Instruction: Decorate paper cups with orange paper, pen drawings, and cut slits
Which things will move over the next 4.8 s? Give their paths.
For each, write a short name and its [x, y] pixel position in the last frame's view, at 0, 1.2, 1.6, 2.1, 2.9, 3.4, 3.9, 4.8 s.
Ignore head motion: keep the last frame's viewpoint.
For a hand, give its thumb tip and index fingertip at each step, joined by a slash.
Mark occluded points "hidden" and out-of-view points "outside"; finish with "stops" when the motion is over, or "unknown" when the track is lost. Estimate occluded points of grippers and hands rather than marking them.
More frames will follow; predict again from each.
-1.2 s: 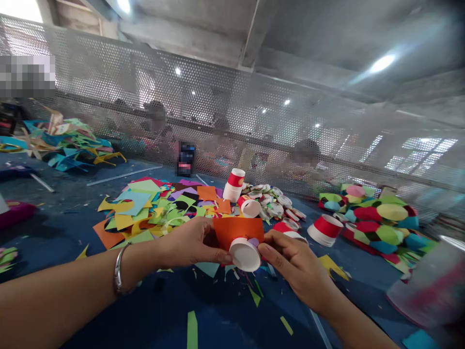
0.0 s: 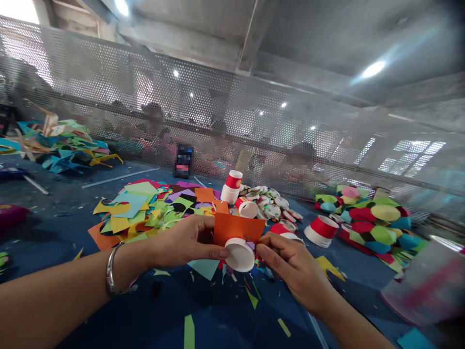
left hand: [231, 259]/[241, 239] [233, 249]/[219, 248] [232, 244]/[215, 245] [234, 250]/[215, 249] [234, 252]/[217, 248] [232, 248]/[222, 226] [233, 245]/[222, 225] [232, 261]/[232, 245]
right hand: [257, 245]/[257, 259] [254, 241]/[250, 248] [254, 242]/[264, 260] [252, 243]/[254, 261] [252, 246]/[250, 258] [252, 245]/[249, 254] [252, 244]/[251, 257] [256, 240]/[253, 253]

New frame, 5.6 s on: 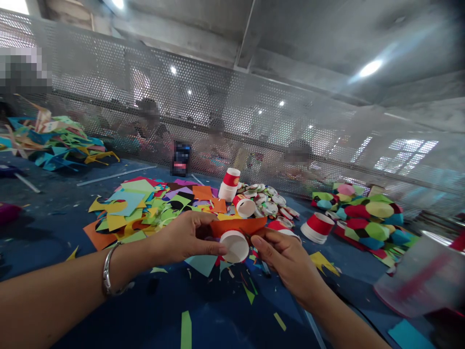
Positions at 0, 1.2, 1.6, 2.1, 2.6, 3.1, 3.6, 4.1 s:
left hand: [229, 253]/[229, 241] [227, 248]/[217, 239] [227, 248]/[216, 241] [226, 260]/[224, 244] [225, 245]/[221, 240] [226, 251]/[222, 242] [225, 240]/[221, 236] [226, 242]/[218, 239]

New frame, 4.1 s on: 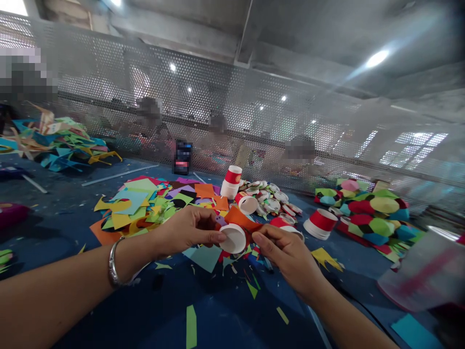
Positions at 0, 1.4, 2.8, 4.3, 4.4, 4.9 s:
orange paper sheet: [242, 219] [241, 225] [242, 224] [245, 226] stops

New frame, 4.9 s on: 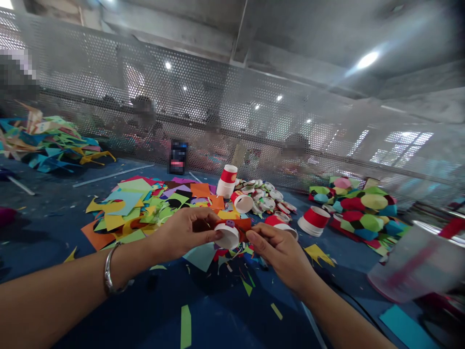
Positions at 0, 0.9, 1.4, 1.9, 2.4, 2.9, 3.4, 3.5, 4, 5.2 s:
left hand: [224, 235]/[221, 229] [224, 234]/[222, 229] [223, 235]/[220, 231] [224, 239]/[220, 234] [224, 239]/[219, 234] [224, 238]/[221, 232] [224, 238]/[220, 233] [224, 238]/[220, 232] [226, 238]/[221, 234] [219, 236]/[229, 223]

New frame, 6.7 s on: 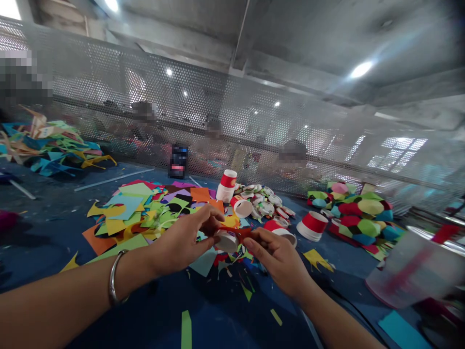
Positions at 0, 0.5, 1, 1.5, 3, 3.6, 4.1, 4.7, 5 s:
orange paper sheet: [236, 233] [236, 234] [236, 238] [239, 242] [221, 254] [220, 258] stops
left hand: [219, 239]/[222, 223] [222, 238]/[223, 222] [223, 245]/[226, 223] [220, 250]/[221, 238] [219, 236]/[229, 229] [223, 236]/[228, 215] stops

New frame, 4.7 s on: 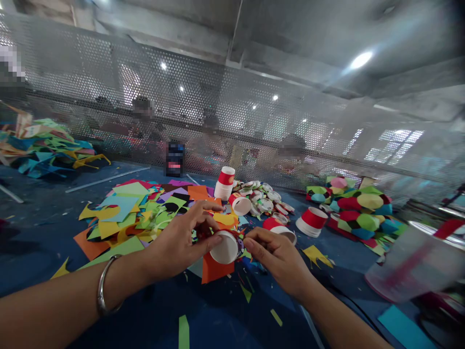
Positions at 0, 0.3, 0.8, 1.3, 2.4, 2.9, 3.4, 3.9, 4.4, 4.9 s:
short white paper cup with purple decoration: [224, 247] [224, 247] [227, 250] [226, 252] [223, 229] [225, 235] [219, 224] [205, 209] [216, 227] [223, 230]
orange paper sheet: [217, 266] [215, 267] [216, 270] [217, 274] [203, 262] stops
small dark scissors: [243, 238] [243, 237] [243, 239] [243, 239] [248, 232] [248, 233] [247, 235] [241, 251] [228, 273] [227, 275]
left hand: [221, 236]/[221, 210] [221, 236]/[223, 211] [226, 238]/[226, 213] [226, 240]/[225, 230] [223, 235]/[220, 222] [230, 241]/[225, 232] [224, 229]/[221, 221] [209, 212]/[206, 204] [214, 232]/[215, 218] [225, 232]/[220, 222]
right hand: [243, 239]/[246, 253] [244, 238]/[245, 251] [244, 238]/[246, 252] [243, 238]/[244, 251] [242, 234]/[244, 240] [241, 236]/[241, 239] [239, 239]/[241, 243] [233, 256]/[235, 251] [227, 286]/[229, 277] [231, 258]/[233, 262]

